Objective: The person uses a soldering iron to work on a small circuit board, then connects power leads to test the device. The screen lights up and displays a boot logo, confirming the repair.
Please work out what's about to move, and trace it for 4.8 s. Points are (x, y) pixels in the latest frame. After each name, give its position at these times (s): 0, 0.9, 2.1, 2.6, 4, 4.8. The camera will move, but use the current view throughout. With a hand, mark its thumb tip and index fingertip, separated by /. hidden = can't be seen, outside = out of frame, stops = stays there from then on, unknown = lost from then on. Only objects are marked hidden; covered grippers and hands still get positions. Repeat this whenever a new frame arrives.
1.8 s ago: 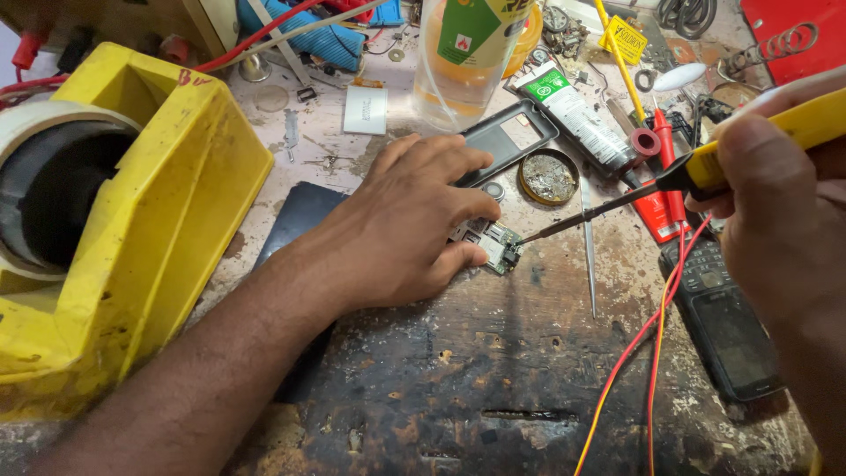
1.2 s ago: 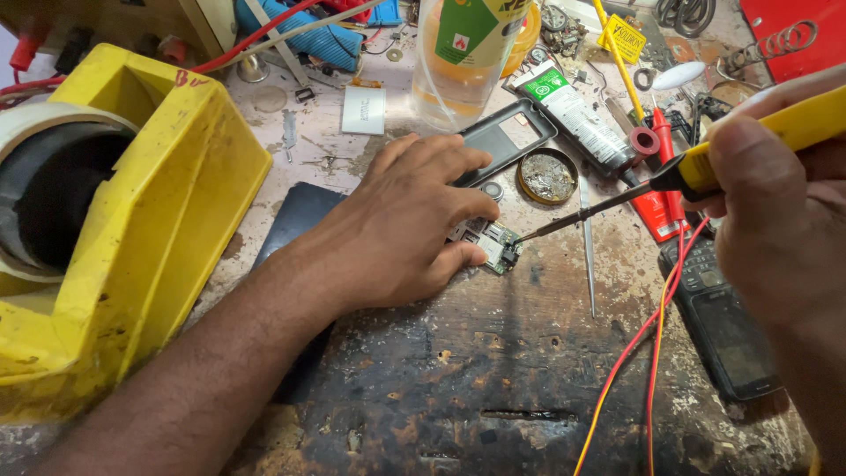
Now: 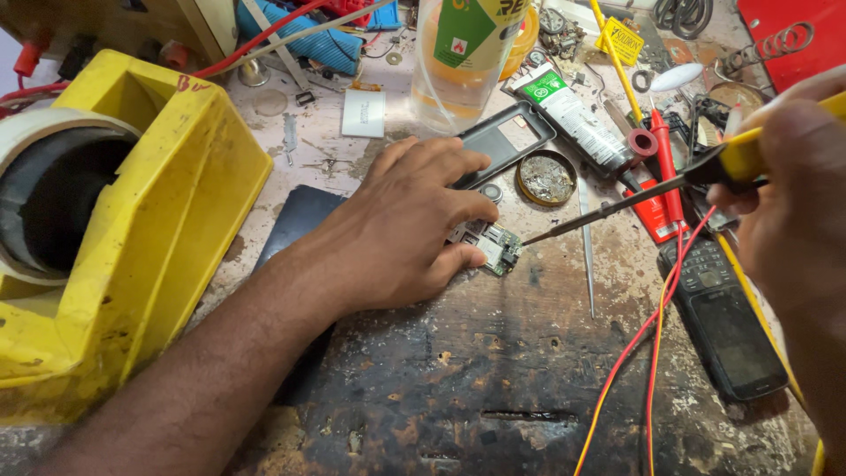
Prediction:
yellow-handled soldering iron: (734, 161) outside outside outside (806, 453) outside
small phone circuit board: (486, 246) (348, 320) stops
round metal flux tin: (545, 178) (545, 178) (484, 212) (504, 217) (499, 214) (492, 182)
left hand: (479, 271)/(487, 223) (432, 266)/(440, 148) (438, 290)/(446, 185) (493, 286)/(476, 214) (486, 267)/(472, 192) (484, 245)/(465, 135)
right hand: (785, 115)/(761, 138) outside outside outside outside outside

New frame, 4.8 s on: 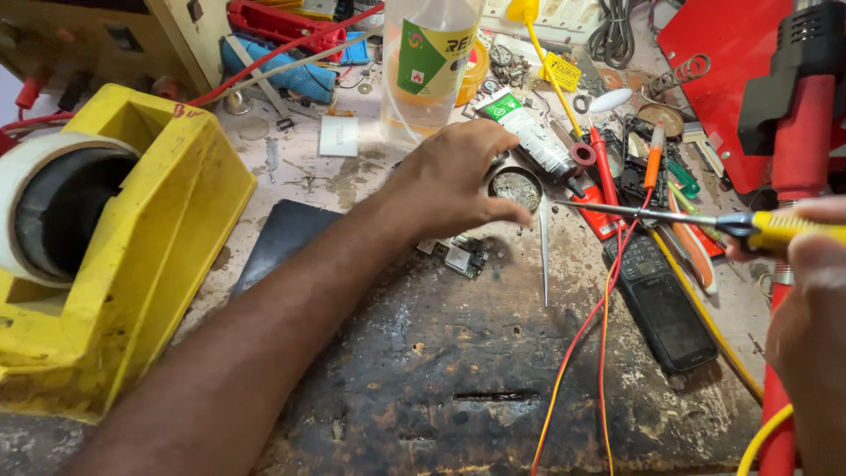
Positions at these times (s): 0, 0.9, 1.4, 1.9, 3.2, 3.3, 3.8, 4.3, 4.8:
yellow-handled soldering iron: (764, 230) (677, 144) (677, 147) (686, 153) (604, 168) (603, 167) (650, 119) (611, 148) (599, 148)
small phone circuit board: (452, 254) (442, 233) (439, 228) (435, 226) (433, 225) (433, 225) (429, 222) stops
left hand: (530, 213)/(512, 152) (441, 263)/(444, 212) (439, 254)/(438, 205) (435, 251)/(445, 204) (433, 250)/(445, 204) (433, 250)/(445, 204) (428, 247)/(442, 203) (426, 243)/(440, 202) (426, 240)/(440, 202)
right hand: (817, 238)/(781, 234) (715, 110)/(712, 122) (721, 114)/(699, 143) (703, 130)/(690, 140) (636, 144)/(644, 143) (634, 143)/(643, 144) (658, 101)/(659, 114) (645, 120)/(649, 133) (624, 119)/(634, 123)

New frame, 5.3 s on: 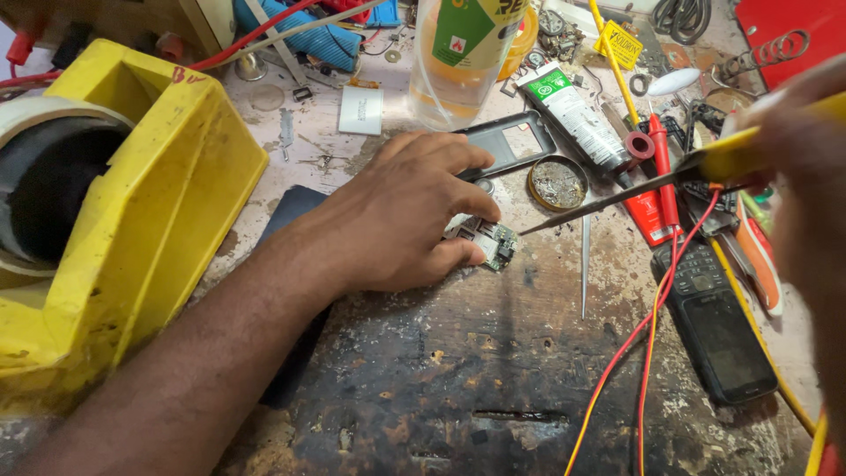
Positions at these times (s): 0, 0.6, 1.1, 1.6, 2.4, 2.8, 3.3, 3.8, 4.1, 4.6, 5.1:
yellow-handled soldering iron: (718, 161) (815, 173) (796, 197) (803, 186) (710, 215) (703, 213) (700, 216) (701, 205) (698, 201) (715, 210) (829, 134)
small phone circuit board: (481, 241) (479, 237) (478, 236) (476, 233) (473, 234) (472, 234) (470, 233) stops
left hand: (481, 266)/(497, 219) (478, 263)/(494, 216) (473, 262)/(489, 214) (473, 259)/(489, 209) (473, 258)/(482, 216) (473, 259)/(482, 215) (472, 257)/(478, 216) stops
right hand: (763, 133)/(770, 132) (824, 209)/(827, 198) (833, 185)/(810, 211) (838, 185)/(799, 202) (751, 190)/(750, 216) (745, 184)/(742, 219) (746, 191)/(742, 227) (737, 172)/(745, 188) (736, 169)/(744, 173) (760, 201)/(750, 198) (819, 156)/(788, 182)

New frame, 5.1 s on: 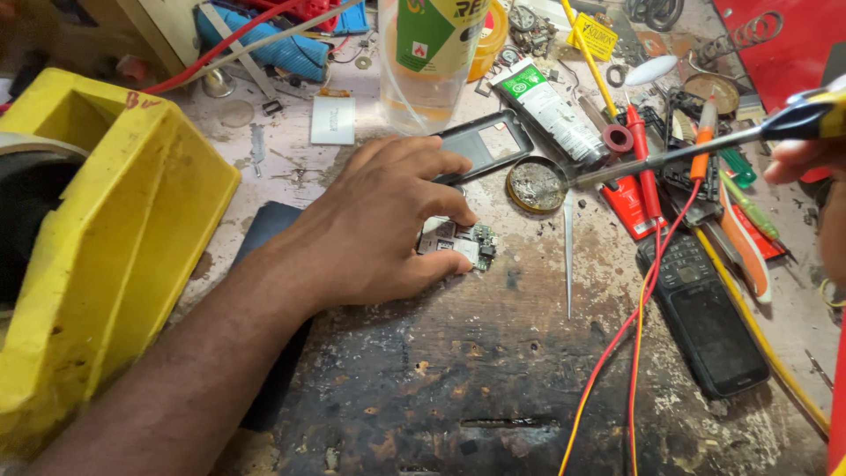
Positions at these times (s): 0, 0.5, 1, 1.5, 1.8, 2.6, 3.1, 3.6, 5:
yellow-handled soldering iron: (820, 119) (712, 198) (692, 201) (689, 199) (692, 198) (695, 193) (692, 195) (692, 195) (741, 170)
right hand: (811, 142)/(781, 169) (769, 179)/(733, 204) (732, 173)/(715, 189) (725, 174)/(721, 191) (733, 169)/(720, 187) (737, 177)/(726, 185) (730, 178)/(722, 188) (736, 178)/(727, 186) (785, 150)/(755, 175)

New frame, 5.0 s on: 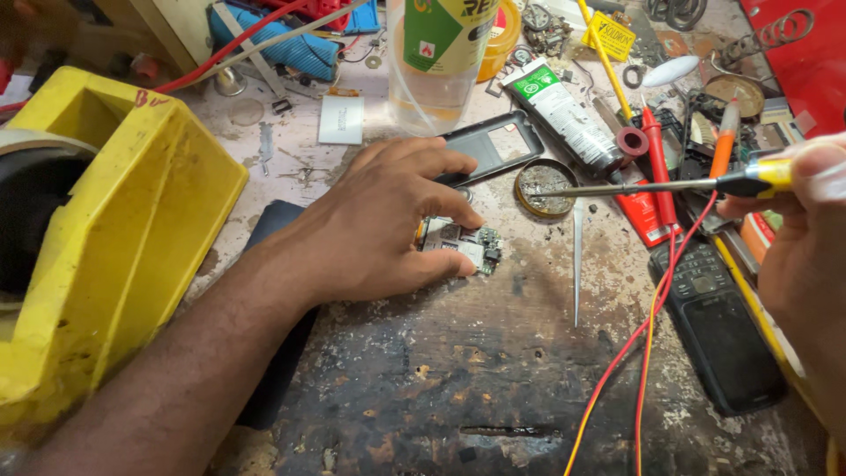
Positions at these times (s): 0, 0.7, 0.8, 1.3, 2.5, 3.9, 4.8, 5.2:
yellow-handled soldering iron: (767, 177) (756, 182) (764, 182) (727, 199) (700, 209) (702, 204) (705, 202) (806, 167)
small phone circuit board: (460, 245) (459, 244) (459, 243) (458, 241) (458, 240) (456, 238) (456, 238) (470, 226)
left hand: (466, 273)/(471, 227) (465, 272)/(472, 224) (464, 270)/(471, 222) (464, 270)/(468, 223) (464, 269)/(467, 224) (462, 268)/(468, 220) (463, 268)/(467, 221) (477, 253)/(474, 202)
right hand: (815, 158)/(782, 183) (799, 165)/(775, 185) (804, 168)/(782, 191) (782, 180)/(762, 199) (743, 190)/(749, 190) (749, 181)/(748, 189) (765, 181)/(755, 193) outside/(812, 195)

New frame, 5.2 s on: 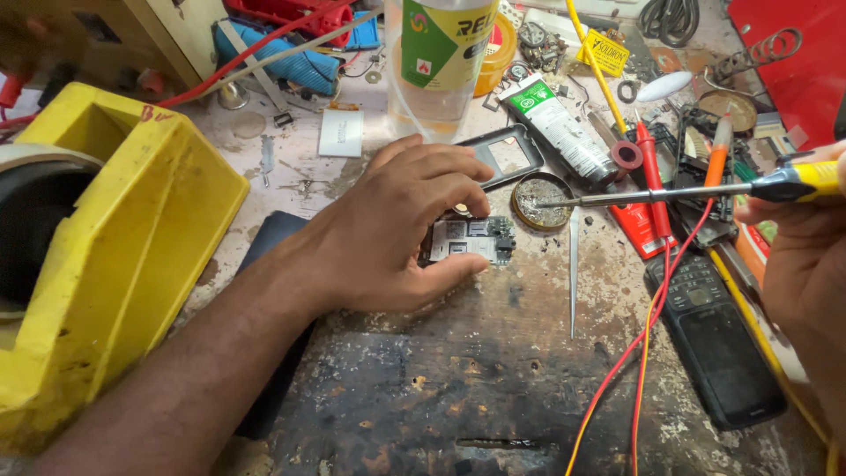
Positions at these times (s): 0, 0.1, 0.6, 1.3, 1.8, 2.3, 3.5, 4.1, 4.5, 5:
yellow-handled soldering iron: (804, 182) (802, 183) (784, 191) (736, 196) (714, 211) (696, 215) (696, 219) stops
small phone circuit board: (469, 241) (470, 241) (473, 247) (460, 264) stops
left hand: (476, 268)/(473, 217) (477, 267)/(475, 215) (476, 275)/(475, 222) (467, 302)/(467, 251) stops
right hand: (845, 189)/(810, 210) (844, 188)/(810, 211) (836, 195)/(809, 211) (785, 178)/(760, 189) (759, 193)/(753, 197) (741, 191)/(742, 198) (741, 193)/(740, 199) (744, 198)/(743, 204) (740, 193)/(737, 203) (735, 201)/(739, 207)

